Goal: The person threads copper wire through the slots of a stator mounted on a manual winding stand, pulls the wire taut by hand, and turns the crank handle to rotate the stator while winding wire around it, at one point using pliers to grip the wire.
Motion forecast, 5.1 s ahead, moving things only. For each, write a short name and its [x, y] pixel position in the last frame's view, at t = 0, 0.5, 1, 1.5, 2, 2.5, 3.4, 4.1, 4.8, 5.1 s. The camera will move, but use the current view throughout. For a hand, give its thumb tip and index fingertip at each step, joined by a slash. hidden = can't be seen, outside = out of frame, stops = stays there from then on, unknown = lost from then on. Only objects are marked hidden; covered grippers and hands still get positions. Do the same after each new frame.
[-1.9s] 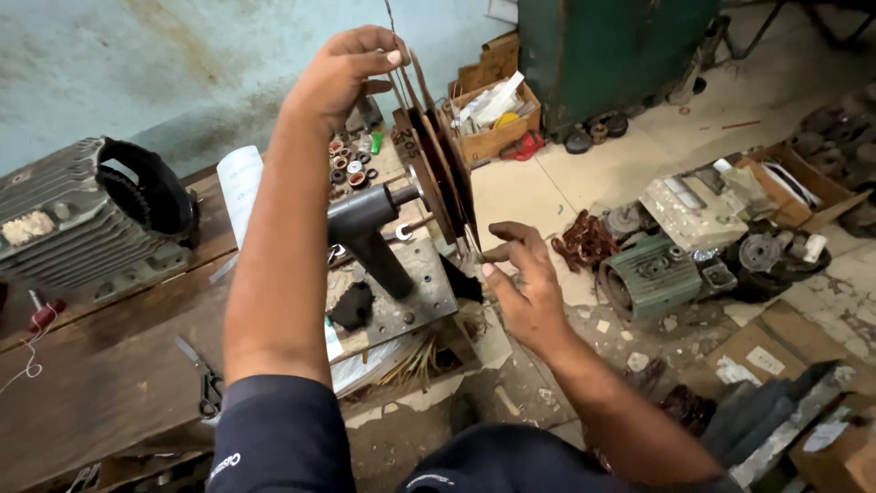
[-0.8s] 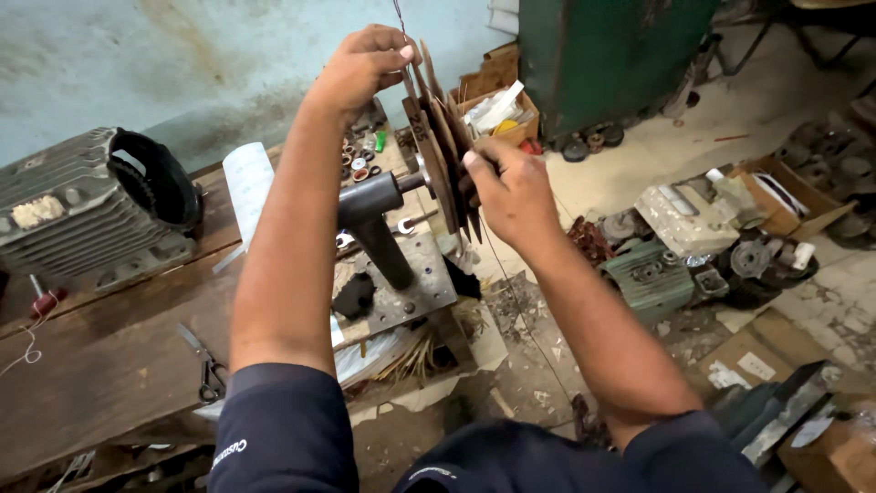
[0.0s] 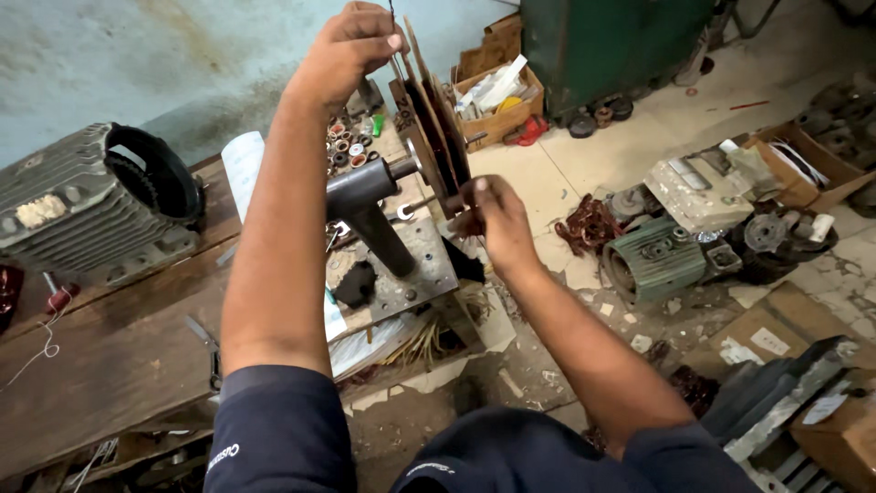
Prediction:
black cloth: [355, 283] [355, 283] [355, 283] [355, 283] [355, 283] [340, 286] [313, 291] [346, 288] [441, 246] [447, 257]
copper wire strands: [402, 75] [404, 70] [464, 222] [462, 230] [468, 239] [477, 250] [506, 224] [478, 211] [452, 198] [451, 204]
right hand: [479, 185]/[467, 188] [458, 203]/[458, 210] [473, 244]/[474, 239] [475, 250]/[475, 242] [483, 267]/[481, 260] [487, 277]/[486, 275] [367, 313]/[349, 304] [367, 272]/[356, 255] [460, 271]/[450, 258] [472, 266]/[466, 254]

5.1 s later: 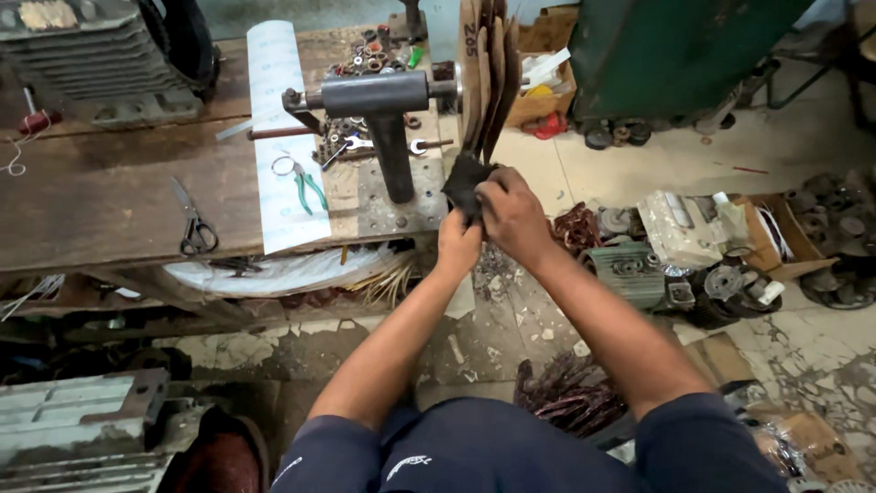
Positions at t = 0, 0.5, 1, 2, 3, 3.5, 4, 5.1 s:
wooden coil winding form: [486, 79] [486, 79] [486, 79] [486, 79] [493, 79] [481, 101] [477, 50] [489, 111]
metal crank handle: [307, 120] [307, 120] [307, 120] [307, 120] [297, 89] [288, 96] [282, 101] hidden
black cloth: [465, 183] [473, 175] [474, 173] [490, 206] [477, 197] [476, 196] [473, 197] [482, 197]
copper wire strands: [478, 144] [475, 223] [489, 219] hidden [482, 156] [479, 151] hidden [487, 157]
left hand: [478, 215]/[482, 208] [482, 217]/[485, 216] [496, 239]/[500, 228] [341, 74]/[331, 43] [494, 23]/[498, 2] [518, 35]/[530, 28] [559, 100]/[571, 90] [498, 58]/[497, 61]
right hand: [483, 202]/[482, 188] [487, 177]/[493, 168] [492, 166]/[487, 162] [505, 195]/[507, 194] [497, 189]/[494, 181] [496, 187]/[491, 180] [494, 189]/[490, 185] [501, 188]/[497, 182]

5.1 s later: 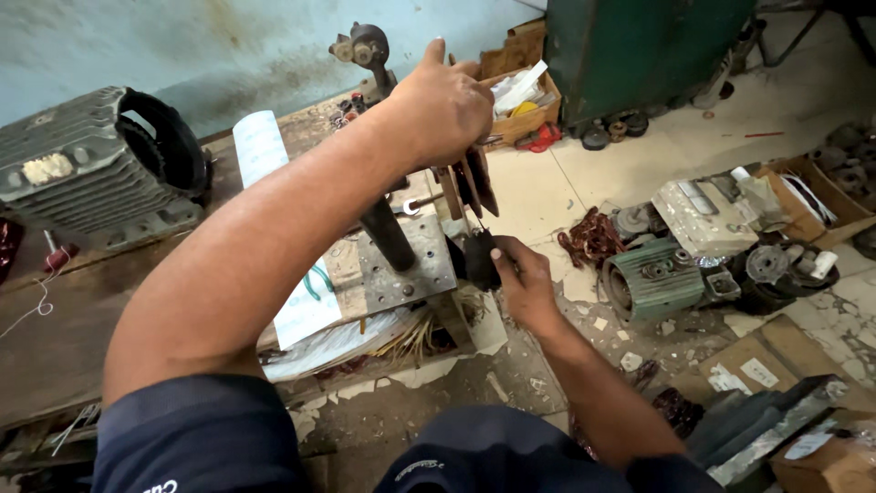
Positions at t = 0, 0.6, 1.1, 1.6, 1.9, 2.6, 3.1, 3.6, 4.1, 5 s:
wooden coil winding form: [467, 175] [471, 184] [473, 184] [473, 176] [464, 169] [485, 158] [466, 142] [458, 148] [462, 162] [464, 143]
metal crank handle: hidden hidden hidden [220, 225] [204, 234] [288, 203] [296, 229] [294, 232] [292, 252] [224, 236]
black cloth: [479, 260] [487, 278] [483, 278] [473, 253] [474, 250] [483, 260] [482, 273] [495, 324] [500, 330] [499, 346]
copper wire strands: [475, 222] [480, 233] [476, 230] [472, 216] [473, 211] [476, 226] [479, 236] [492, 273] [495, 283] [490, 277]
left hand: [461, 130]/[461, 132] [476, 143]/[467, 147] [466, 143]/[456, 148] [476, 135]/[456, 141] [439, 148]/[471, 94] [298, 211]/[289, 184] [316, 248]/[305, 243] [314, 252]/[306, 247] [302, 290]/[292, 293] [173, 240]/[167, 265]
right hand: [496, 250]/[491, 244] [504, 269]/[496, 259] [499, 264]/[494, 256] [486, 246]/[486, 240] [488, 244]/[488, 238] [497, 254]/[496, 243] [495, 265]/[495, 261] [507, 313]/[509, 309] [511, 319]/[510, 313] [511, 337]/[512, 328]

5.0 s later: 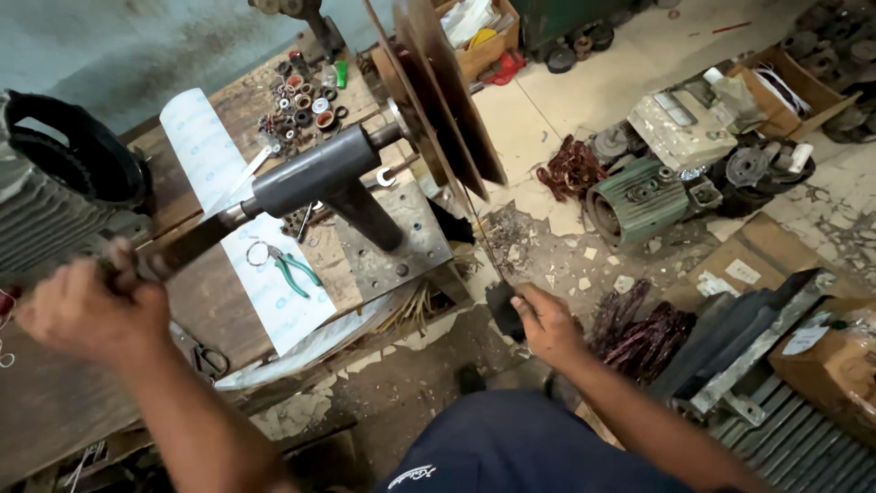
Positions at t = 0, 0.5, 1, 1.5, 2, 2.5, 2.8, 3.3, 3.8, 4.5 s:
wooden coil winding form: [438, 103] [421, 106] [433, 110] [424, 108] [436, 104] [498, 153] stops
metal crank handle: [175, 255] [192, 172] [240, 208] [248, 216] [226, 216] [208, 228] [267, 185] stops
black cloth: [505, 311] [495, 297] [506, 309] [516, 320] [530, 383] [525, 392] [520, 377] [523, 374] [526, 356] [547, 322]
copper wire strands: [483, 240] [480, 242] [492, 243] [488, 237] [498, 298] [485, 301] [486, 299] [494, 303] [496, 302] [471, 241]
left hand: [114, 271]/[116, 301] [127, 126]/[118, 124] [248, 195]/[240, 189] [276, 223]/[248, 214] [278, 223]/[225, 194] [236, 221]/[213, 213] [443, 243]/[443, 238] [481, 241]/[473, 234] [487, 263]/[485, 258] [484, 274]/[489, 272]
right hand: [516, 299]/[515, 290] [508, 288]/[508, 278] [519, 297]/[518, 291] [530, 313]/[530, 300] [540, 368]/[538, 353] [534, 379]/[530, 362] [535, 374]/[527, 359] [537, 368]/[530, 354] [534, 351]/[528, 341] [563, 303]/[553, 290]

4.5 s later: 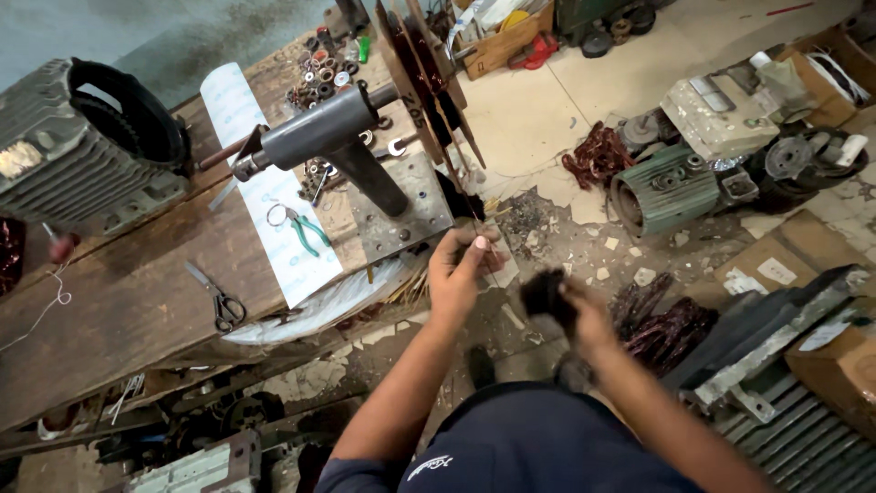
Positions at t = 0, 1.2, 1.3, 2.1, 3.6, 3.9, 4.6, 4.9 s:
wooden coil winding form: [424, 85] [424, 85] [424, 85] [424, 85] [424, 85] [424, 85] [448, 59] [474, 75]
metal crank handle: [248, 148] [248, 148] [248, 148] [248, 148] [248, 148] [248, 148] [282, 172] [301, 196]
black cloth: [545, 297] [491, 202] [491, 203] [536, 182] [497, 200] [523, 212] [521, 254] [525, 284]
copper wire strands: [468, 208] [476, 159] [479, 162] [500, 238] [536, 252] [530, 171] [517, 203] [510, 221]
left hand: [479, 240]/[485, 239] [523, 270]/[537, 263] [522, 273]/[533, 263] [518, 284]/[537, 283] [556, 296]/[564, 292] [294, 204]/[274, 182] [327, 196]/[309, 204] [311, 230]/[297, 237]
right hand: [562, 279]/[555, 267] [498, 208]/[502, 196] [498, 211]/[502, 198] [556, 160]/[538, 159] [499, 178]/[497, 171] [533, 193]/[531, 188] [525, 228]/[529, 218] [525, 259]/[530, 248]

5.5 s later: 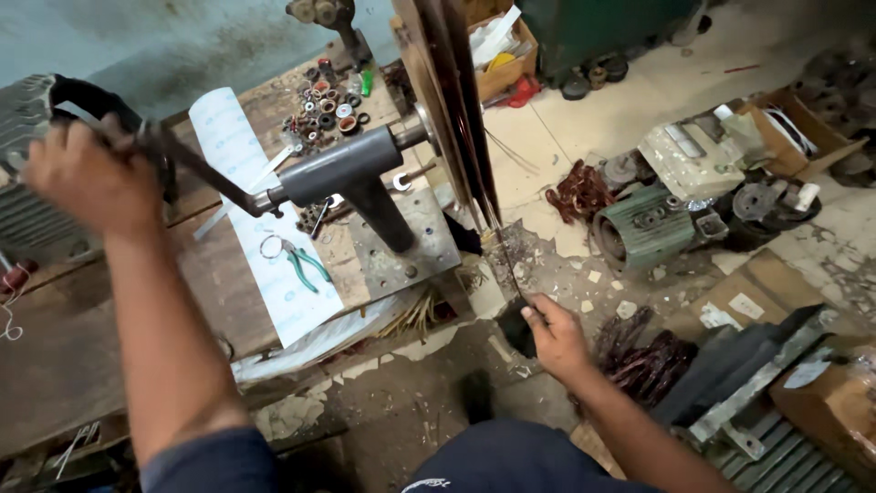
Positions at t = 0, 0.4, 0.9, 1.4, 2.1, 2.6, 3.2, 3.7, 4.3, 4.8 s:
wooden coil winding form: [449, 110] [459, 107] [475, 148] [455, 114] [444, 95] [450, 107] [457, 115] [467, 88] [460, 112] [454, 109]
metal crank handle: [203, 170] [256, 204] [251, 248] [239, 160] [201, 172] [279, 229] [249, 172] [208, 219] [275, 244] [236, 158]
copper wire strands: [506, 263] [504, 245] [506, 274] [505, 268] [509, 270] [508, 267] [509, 280] [505, 250] [511, 284] [505, 278]
left hand: [123, 147]/[111, 146] [293, 222]/[260, 188] [224, 290]/[214, 293] [212, 131]/[180, 107] [142, 158]/[106, 151] [305, 269]/[283, 260] [240, 140]/[212, 129] [165, 215]/[146, 232] [285, 292]/[270, 292] [197, 118]/[174, 104]

